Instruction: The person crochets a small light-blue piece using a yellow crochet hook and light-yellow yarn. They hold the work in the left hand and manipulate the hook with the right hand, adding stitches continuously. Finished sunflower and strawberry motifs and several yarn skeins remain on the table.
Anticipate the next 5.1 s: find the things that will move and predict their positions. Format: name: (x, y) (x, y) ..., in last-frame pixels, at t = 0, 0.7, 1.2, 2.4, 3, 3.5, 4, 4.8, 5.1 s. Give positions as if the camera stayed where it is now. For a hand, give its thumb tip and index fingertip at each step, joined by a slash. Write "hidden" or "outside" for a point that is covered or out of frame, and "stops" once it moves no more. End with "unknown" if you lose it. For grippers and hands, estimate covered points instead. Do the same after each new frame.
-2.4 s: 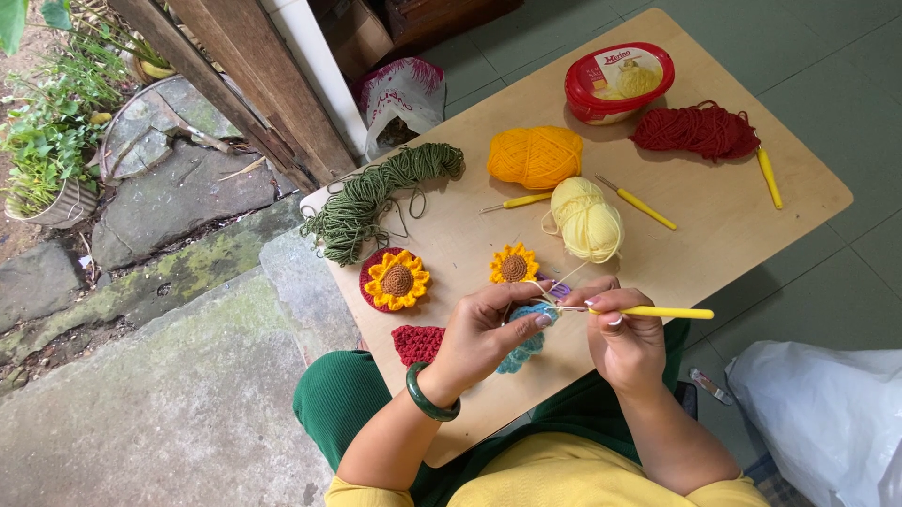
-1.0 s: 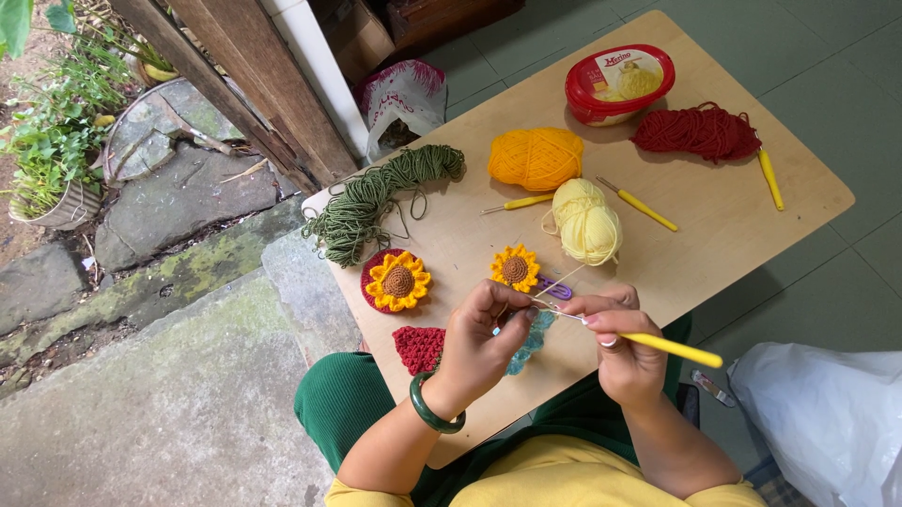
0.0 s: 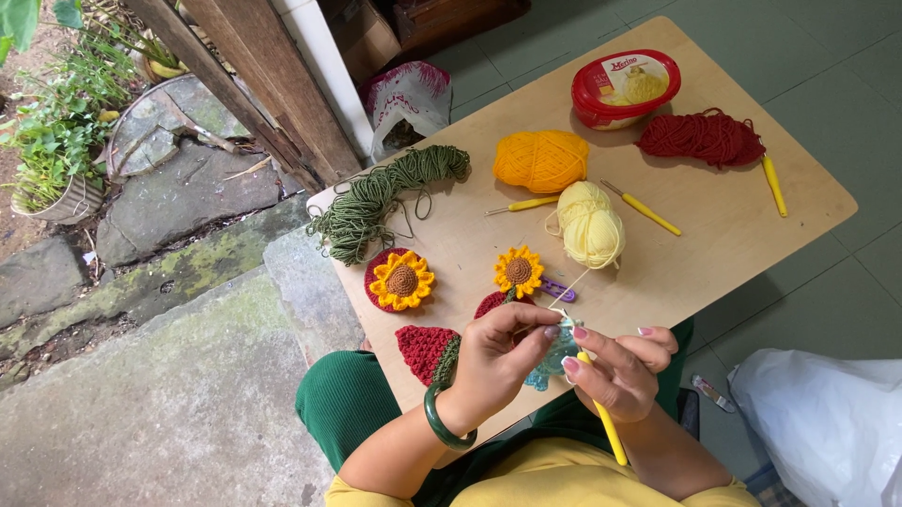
yellow crochet hook: (595, 397) (641, 378) (642, 338) (603, 391) (644, 360) (649, 331) (626, 354) (635, 303) (648, 320)
light-blue crochet piece: (552, 356) (544, 354) (542, 357) (552, 357) (544, 364) (522, 368) (520, 362) (525, 353) (522, 354)
left hand: (552, 332)/(559, 317) (545, 334)/(553, 311) (538, 334)/(556, 319) (561, 332)/(558, 294) (558, 343)/(555, 302) (547, 348)/(559, 311) (554, 333)/(565, 291) (548, 328)/(557, 298) (546, 326)/(554, 299)
right hand: (569, 363)/(568, 365) (598, 368)/(584, 366) (616, 339)/(603, 337) (578, 355)/(572, 368) (615, 360)/(601, 359) (626, 342)/(611, 341) (591, 349)/(579, 335) (622, 309)/(603, 309) (617, 326)/(591, 321)

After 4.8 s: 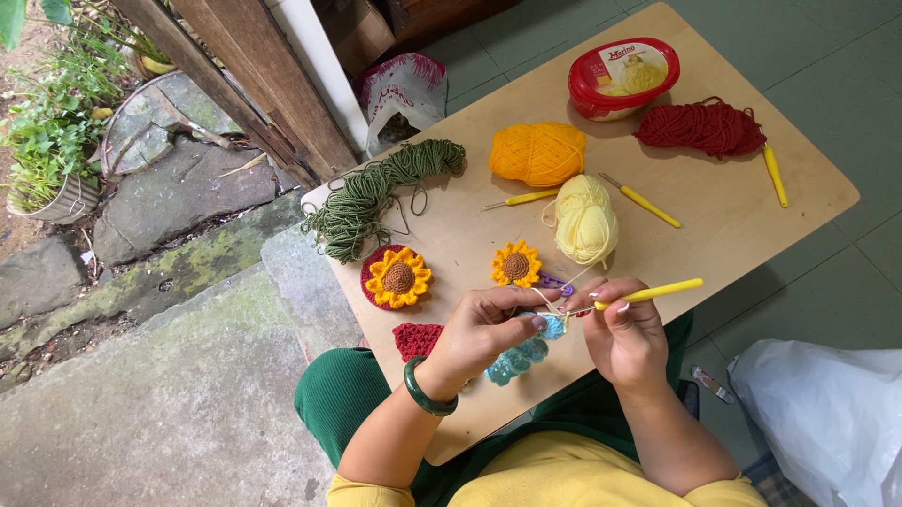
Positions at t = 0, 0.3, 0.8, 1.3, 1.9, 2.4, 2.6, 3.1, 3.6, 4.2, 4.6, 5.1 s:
yellow crochet hook: (634, 297) (647, 315) (648, 353) (621, 386) (640, 381) (656, 375) (662, 335) (658, 346) (639, 334) (612, 402) (643, 350) (653, 327)
light-blue crochet piece: (523, 349) (521, 351) (527, 349) (539, 355) (542, 360) (534, 359) (535, 355) (541, 360) (536, 356) (561, 368) (541, 357) (524, 355)
left hand: (546, 324)/(555, 294) (544, 322)/(552, 295) (549, 324)/(557, 301) (547, 320)/(549, 318) (547, 336)/(551, 323) (547, 330)/(554, 304) (540, 324)/(556, 305) (556, 331)/(568, 305) (565, 326)/(564, 288) (566, 343)/(569, 301) (556, 324)/(549, 279) (545, 326)/(556, 287)
right hand: (621, 304)/(602, 304) (617, 322)/(590, 317) (601, 353)/(586, 340) (592, 345)/(576, 349) (604, 365)/(596, 364) (603, 366)/(589, 355) (634, 348)/(604, 337) (623, 351)/(600, 345) (610, 334)/(591, 331) (579, 367)/(580, 378) (616, 348)/(603, 350) (629, 336)/(615, 336)

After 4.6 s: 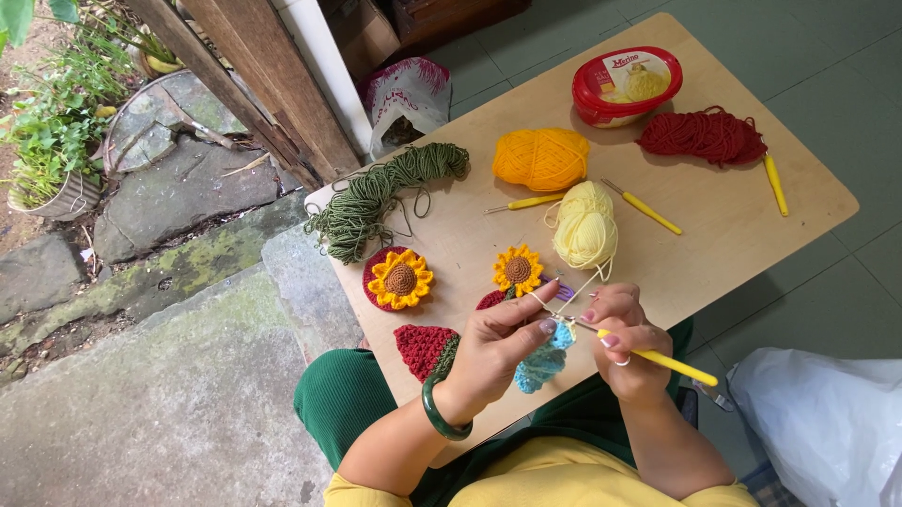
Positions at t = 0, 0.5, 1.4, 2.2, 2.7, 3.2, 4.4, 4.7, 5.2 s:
yellow crochet hook: (645, 353) (656, 331) (632, 332) (651, 315) (644, 364) (644, 363) (618, 399) (598, 391) (592, 383)
light-blue crochet piece: (544, 359) (528, 357) (538, 339) (537, 334) (535, 335) (536, 331) (532, 336) (531, 332) (548, 357)
left hand: (559, 327)/(553, 282) (548, 328)/(560, 290) (570, 344)/(568, 299) (552, 329)/(560, 295) (547, 324)/(551, 292) (549, 327)/(553, 290) (538, 322)/(552, 295) (541, 319)/(546, 284) (564, 334)/(555, 267)
right hand: (619, 351)/(606, 354) (631, 339)/(617, 340) (598, 334)/(586, 327) (631, 322)/(608, 319) (596, 360)/(586, 342) (599, 356)/(588, 341) (584, 364)/(571, 362) (569, 344)/(563, 353) (558, 356)/(562, 364)

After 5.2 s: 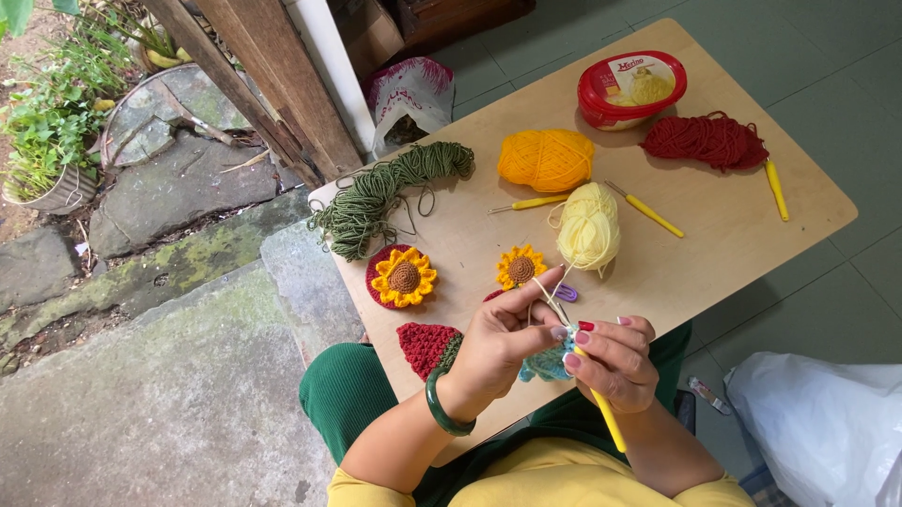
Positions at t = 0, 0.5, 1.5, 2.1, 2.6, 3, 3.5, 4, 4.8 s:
yellow crochet hook: (593, 386) (618, 379) (662, 342) (646, 330) (655, 313) (659, 317) (623, 380) (644, 367) (661, 348)
light-blue crochet piece: (550, 359) (547, 358) (541, 337) (547, 341) (545, 336) (544, 337) (550, 326) (561, 371) (536, 356)
left hand: (567, 337)/(559, 270) (562, 340)/(552, 269) (547, 326)/(551, 263) (563, 336)/(560, 270) (560, 341)/(560, 272) (558, 323)/(565, 272) (557, 316)/(556, 263) (563, 343)/(567, 288) (552, 341)/(562, 284)
right hand: (560, 358)/(564, 367) (575, 361)/(573, 363) (628, 347)/(604, 336) (616, 331)/(603, 327) (638, 326)/(616, 322) (638, 331)/(617, 324) (588, 358)/(578, 355) (615, 365)/(610, 372) (628, 357)/(615, 358)

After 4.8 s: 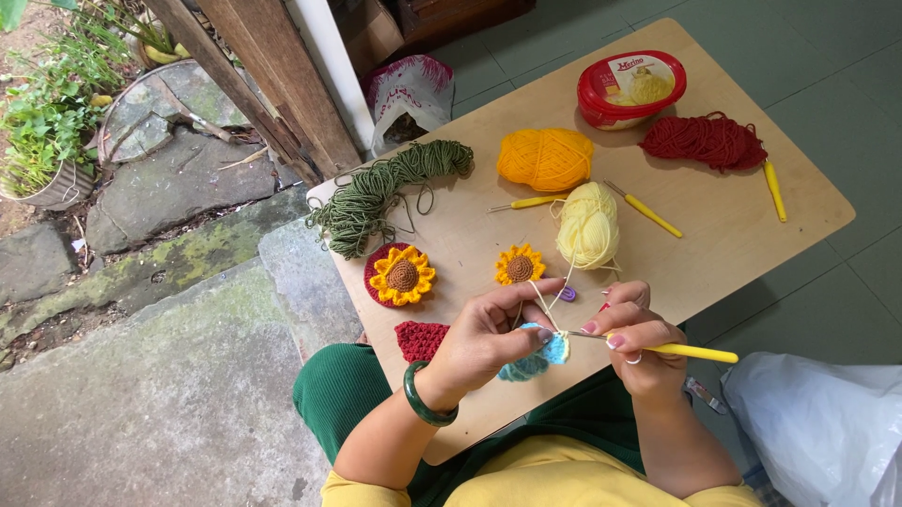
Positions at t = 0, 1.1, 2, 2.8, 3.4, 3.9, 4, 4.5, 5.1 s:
yellow crochet hook: (660, 348) (657, 325) (640, 313) (649, 348) (622, 382) (660, 372) (667, 358) (649, 337) (646, 350)
light-blue crochet piece: (534, 355) (533, 338) (547, 333) (533, 336) (554, 340) (537, 361) (537, 347) (549, 351) (544, 340)
left hand: (550, 340)/(561, 283) (560, 359)/(574, 304) (556, 322)/(564, 278) (541, 321)/(550, 277) (561, 331)/(553, 272) (548, 339)/(555, 278) (545, 335)/(558, 281) (565, 348)/(576, 297) (557, 337)/(550, 267)
right hand: (626, 356)/(614, 358) (635, 339)/(617, 341) (621, 317)/(602, 313) (610, 353)/(589, 339) (579, 348)/(579, 347) (617, 368)/(599, 358) (631, 361)/(605, 348) (618, 342)/(601, 336) (614, 348)/(596, 347)

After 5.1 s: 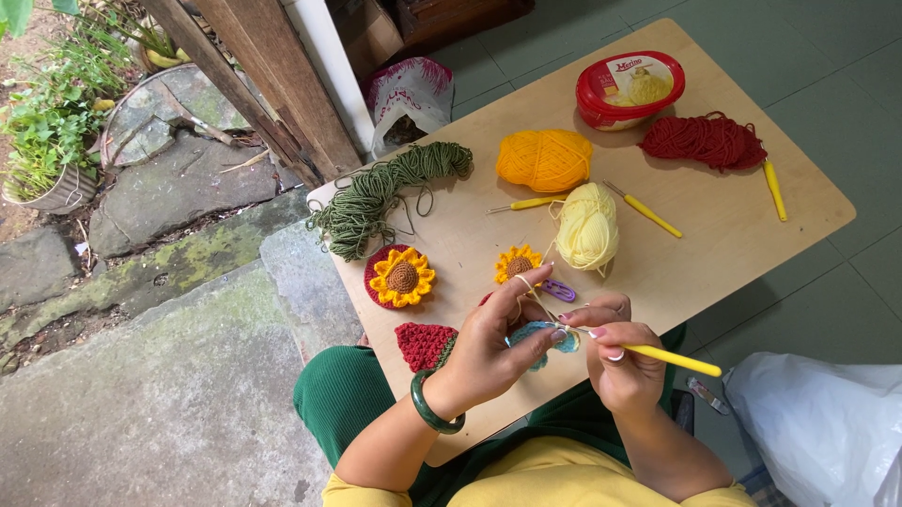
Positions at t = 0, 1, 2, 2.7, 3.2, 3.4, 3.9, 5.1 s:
yellow crochet hook: (645, 351) (655, 359) (657, 331) (647, 316) (661, 349) (651, 384) (625, 393) (647, 364)
light-blue crochet piece: (544, 341) (548, 346) (531, 333) (549, 337) (538, 340) (540, 338) (564, 370) (553, 359)
left hand: (557, 338)/(549, 268) (561, 346)/(550, 272) (557, 356)/(554, 278) (558, 331)/(556, 268) (549, 332)/(547, 272) (545, 330)/(540, 272) (561, 354)/(571, 289) (566, 340)/(558, 276)
right hand: (614, 348)/(596, 347) (627, 358)/(621, 359) (637, 342)/(616, 339) (626, 323)/(607, 320) (626, 358)/(605, 348) (601, 380)/(592, 358) (593, 366)/(592, 370) (608, 355)/(595, 354)

